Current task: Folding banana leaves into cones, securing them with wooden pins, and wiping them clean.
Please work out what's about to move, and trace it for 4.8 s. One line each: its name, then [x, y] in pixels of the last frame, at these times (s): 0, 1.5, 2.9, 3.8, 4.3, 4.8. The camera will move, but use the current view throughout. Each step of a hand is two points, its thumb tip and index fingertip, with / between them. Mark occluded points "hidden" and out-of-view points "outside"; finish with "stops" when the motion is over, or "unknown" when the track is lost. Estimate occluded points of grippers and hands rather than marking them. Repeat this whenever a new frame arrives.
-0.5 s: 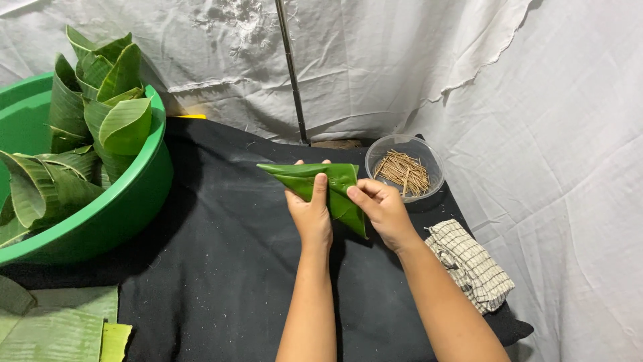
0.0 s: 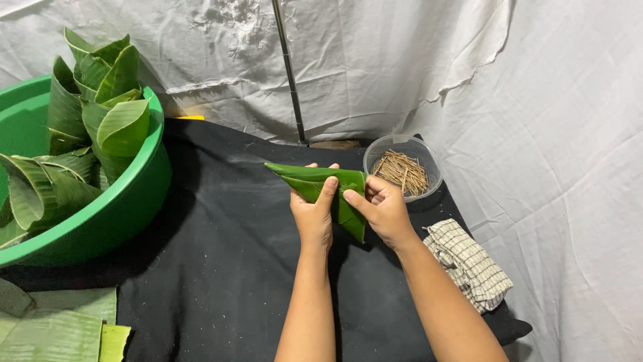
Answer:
green banana leaf cone: [327, 187] [320, 185] [314, 193] [303, 182] [324, 179] [326, 180]
left hand: [338, 178]/[316, 166] [273, 184]/[280, 173] [290, 183]/[283, 180] [311, 177]/[291, 173] [306, 184]/[320, 159] [337, 179]/[304, 160]
right hand: [341, 191]/[343, 185] [337, 199]/[338, 188] [326, 213]/[330, 208] [340, 205]/[331, 196] [359, 180]/[357, 176] [363, 183]/[370, 165]

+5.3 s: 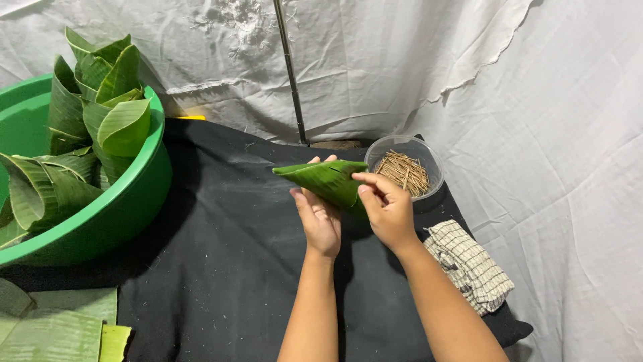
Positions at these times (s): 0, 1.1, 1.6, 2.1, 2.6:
green banana leaf cone: [329, 180] [338, 164] [321, 147] [332, 153] [328, 153]
left hand: [292, 193]/[319, 157] [341, 182]/[321, 170] [305, 181]/[312, 165] [315, 176]/[328, 169] [313, 179]/[317, 163]
right hand: [362, 190]/[353, 177] [351, 191]/[347, 164] [337, 199]/[337, 181] [338, 199]/[335, 190] [345, 193]/[344, 181]

